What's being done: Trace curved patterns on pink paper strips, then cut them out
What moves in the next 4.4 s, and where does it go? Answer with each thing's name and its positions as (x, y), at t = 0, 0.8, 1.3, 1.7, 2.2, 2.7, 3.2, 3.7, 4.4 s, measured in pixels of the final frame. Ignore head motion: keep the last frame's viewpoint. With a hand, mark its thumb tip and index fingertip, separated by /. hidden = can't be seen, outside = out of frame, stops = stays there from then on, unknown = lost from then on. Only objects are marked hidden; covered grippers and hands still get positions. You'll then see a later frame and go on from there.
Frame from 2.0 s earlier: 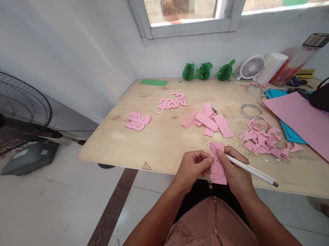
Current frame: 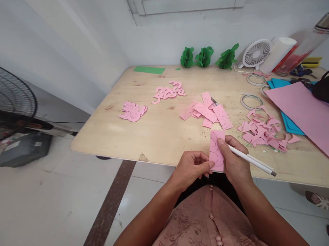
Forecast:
left hand: (218, 163)/(211, 168) (218, 165)/(210, 169) (218, 165)/(211, 170) (217, 165)/(211, 169) (219, 166)/(212, 167) (206, 153)/(206, 157) (215, 167)/(210, 173) stops

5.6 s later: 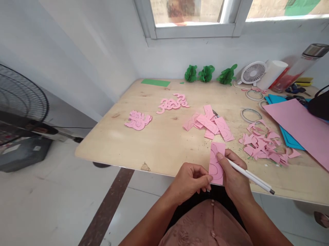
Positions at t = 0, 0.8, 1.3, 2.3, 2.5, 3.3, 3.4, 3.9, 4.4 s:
pink paper strip with curved pattern: (217, 163) (214, 164) (210, 165) (202, 157) (203, 154) (201, 156) stops
white pen: (249, 176) (245, 175) (240, 172) (234, 166) (241, 168) (240, 168) (240, 168) (224, 182) (219, 188)
left hand: (216, 178)/(211, 185) (212, 178)/(208, 183) (196, 170)/(204, 167) (195, 163)/(201, 160) (199, 157)/(202, 158) (199, 162)/(198, 164) (197, 163)/(199, 163) (193, 164)/(200, 162) (193, 164)/(200, 161)
right hand: (218, 155)/(221, 164) (214, 154)/(217, 163) (209, 154)/(210, 159) (213, 150)/(211, 151) (220, 150)/(217, 152) (219, 151)/(216, 151) (219, 151)/(216, 152) (209, 167)/(204, 163) (209, 171)/(202, 167)

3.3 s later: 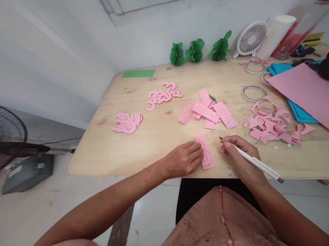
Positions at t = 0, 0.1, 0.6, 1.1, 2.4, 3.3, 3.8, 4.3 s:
white pen: (251, 160) (251, 160) (235, 178) (230, 185) (228, 188) stops
left hand: (203, 159)/(202, 160) (201, 160)/(203, 158) (197, 162)/(204, 158) (197, 161)/(204, 157) (201, 159)/(204, 158) stops
right hand: (224, 143)/(221, 143) (224, 143)/(221, 144) (216, 163)/(209, 160) (215, 166)/(207, 164) (214, 170)/(207, 168) (213, 171)/(205, 170) stops

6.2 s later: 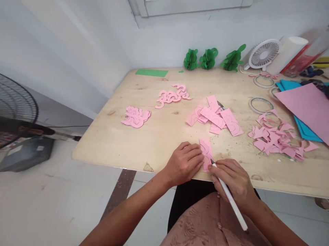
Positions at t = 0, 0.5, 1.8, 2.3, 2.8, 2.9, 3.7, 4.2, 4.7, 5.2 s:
white pen: (229, 195) (229, 196) (226, 136) (222, 137) (222, 137) (221, 137) (223, 140) (224, 142) (222, 139) (224, 141)
right hand: (215, 175)/(208, 174) (216, 175)/(207, 173) (208, 136)/(206, 136) (205, 137)/(204, 139) (204, 138)/(204, 139) (204, 138)/(203, 139) (205, 139)/(204, 141) stops

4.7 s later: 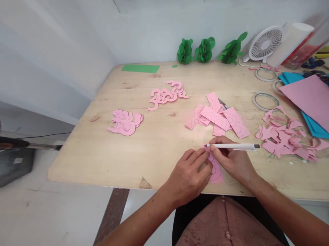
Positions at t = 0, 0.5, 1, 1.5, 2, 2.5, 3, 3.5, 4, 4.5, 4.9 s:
white pen: (232, 146) (234, 148) (236, 150) (239, 153) (240, 155) (245, 159) (246, 162) (247, 164) (248, 166) (249, 169) (248, 170)
right hand: (211, 146)/(210, 148) (213, 148)/(211, 149) (215, 150)/(212, 150) (216, 152)/(214, 153) (218, 153)/(216, 154) (221, 155)/(219, 156) (222, 157)/(220, 157) (223, 158)/(220, 159) (224, 161)/(221, 160) (224, 163)/(221, 163) (224, 165)/(220, 166)

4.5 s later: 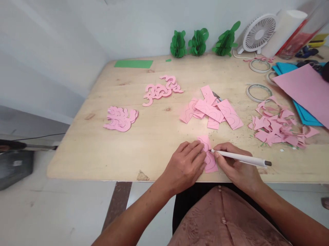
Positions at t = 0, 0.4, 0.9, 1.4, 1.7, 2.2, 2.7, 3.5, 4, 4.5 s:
white pen: (240, 157) (239, 158) (240, 155) (239, 155) (240, 154) (241, 155) (240, 156) (240, 155) (243, 159) (245, 162)
right hand: (217, 153)/(214, 153) (217, 155)/(213, 156) (217, 153)/(214, 154) (216, 153)/(213, 154) (217, 152)/(214, 153) (217, 152)/(214, 153) (216, 153)/(214, 154) (217, 153)/(215, 156) (217, 155)/(216, 156) (220, 156)/(217, 159)

